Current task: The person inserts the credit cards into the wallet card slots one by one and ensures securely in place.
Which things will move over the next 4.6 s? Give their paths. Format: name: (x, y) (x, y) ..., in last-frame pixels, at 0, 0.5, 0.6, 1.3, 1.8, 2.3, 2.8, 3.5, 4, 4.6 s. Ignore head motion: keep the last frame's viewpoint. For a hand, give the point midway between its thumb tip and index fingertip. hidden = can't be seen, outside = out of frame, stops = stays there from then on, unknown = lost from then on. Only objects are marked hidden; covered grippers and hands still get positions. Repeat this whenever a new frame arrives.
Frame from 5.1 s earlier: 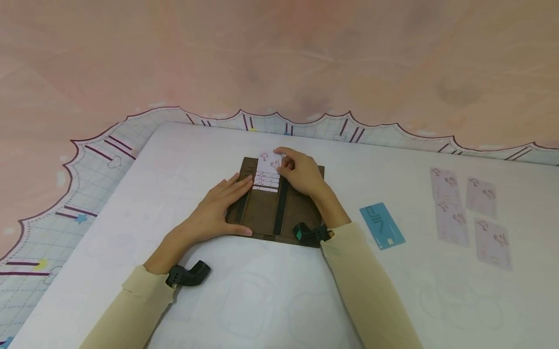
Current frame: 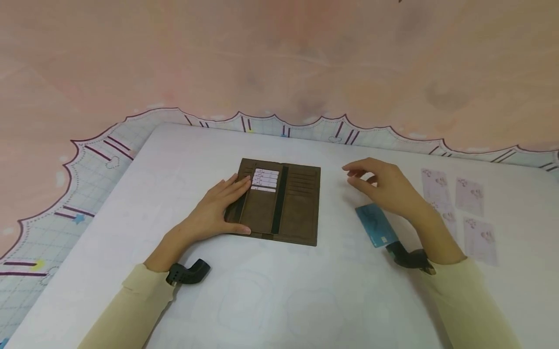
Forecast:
blue VIP card: (376, 225) (376, 225) (376, 224) (377, 223) (375, 215) (373, 205) (373, 204) (372, 203) (335, 172) (307, 175)
right hand: (339, 177) (362, 215) (363, 220) (362, 222) (358, 214) (362, 197) (361, 197) (365, 190) (330, 161) (302, 165)

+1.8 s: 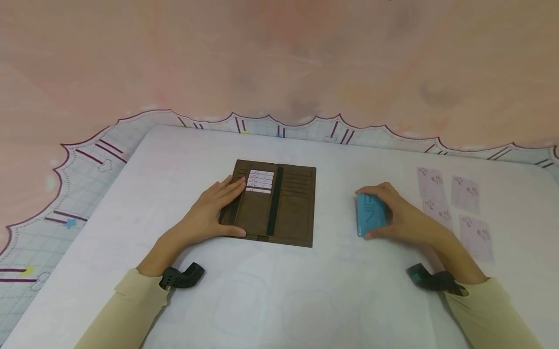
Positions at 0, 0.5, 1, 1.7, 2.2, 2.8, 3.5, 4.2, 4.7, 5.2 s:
blue VIP card: (371, 215) (369, 204) (368, 204) (368, 202) (330, 172) (302, 176) (300, 179) (298, 182) stops
right hand: (353, 215) (358, 197) (357, 197) (361, 189) (325, 161) (297, 166) (296, 170) (293, 175) stops

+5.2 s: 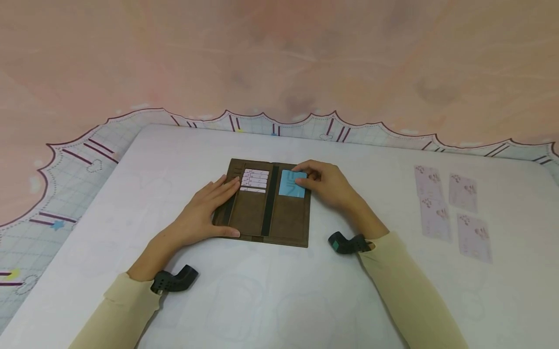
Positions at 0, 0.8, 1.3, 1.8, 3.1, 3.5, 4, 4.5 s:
right hand: (289, 176) (290, 182) (287, 187) (287, 190) stops

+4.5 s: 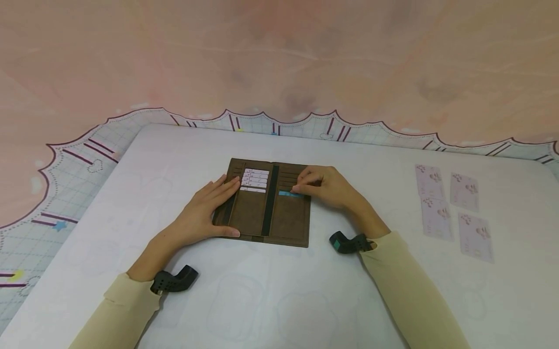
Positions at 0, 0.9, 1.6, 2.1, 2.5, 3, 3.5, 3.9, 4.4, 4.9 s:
pale pink patterned card: (429, 181) (429, 181) (429, 181) (429, 181) (425, 179) (423, 177) (421, 178) (421, 176) (414, 168) (380, 157)
right hand: (289, 191) (293, 181) (399, 161) (423, 170) (414, 172) (411, 172) (408, 174) (410, 172) (412, 155) (377, 142)

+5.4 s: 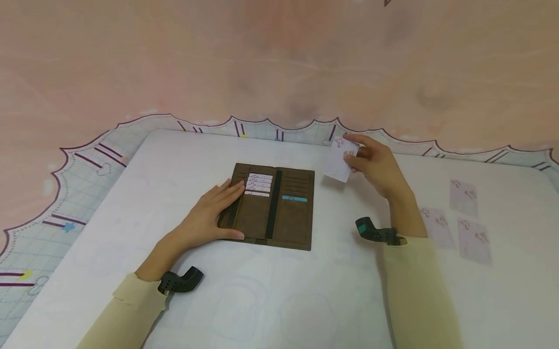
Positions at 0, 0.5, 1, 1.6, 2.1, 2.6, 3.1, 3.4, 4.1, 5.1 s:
pale pink patterned card: (341, 159) (319, 165) (304, 171) (302, 173) (301, 176) (298, 178) (297, 179) (296, 181) (295, 183) (295, 187)
right hand: (338, 147) (318, 154) (304, 161) (301, 162) (299, 166) (298, 167) (296, 169) (296, 170) (293, 177) (291, 181)

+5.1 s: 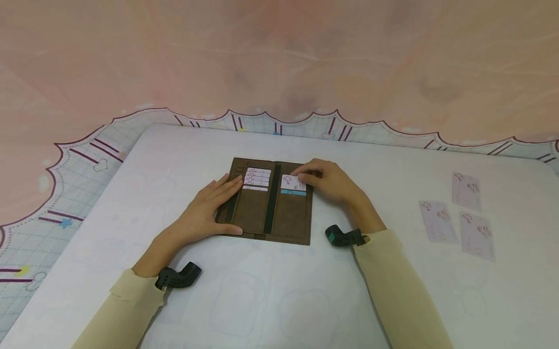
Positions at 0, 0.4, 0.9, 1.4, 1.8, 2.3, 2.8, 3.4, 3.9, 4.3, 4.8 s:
right hand: (290, 176) (290, 179) (290, 181) (290, 182) (290, 183) (290, 185) (289, 185) (290, 180) (315, 166) (366, 170) (420, 197)

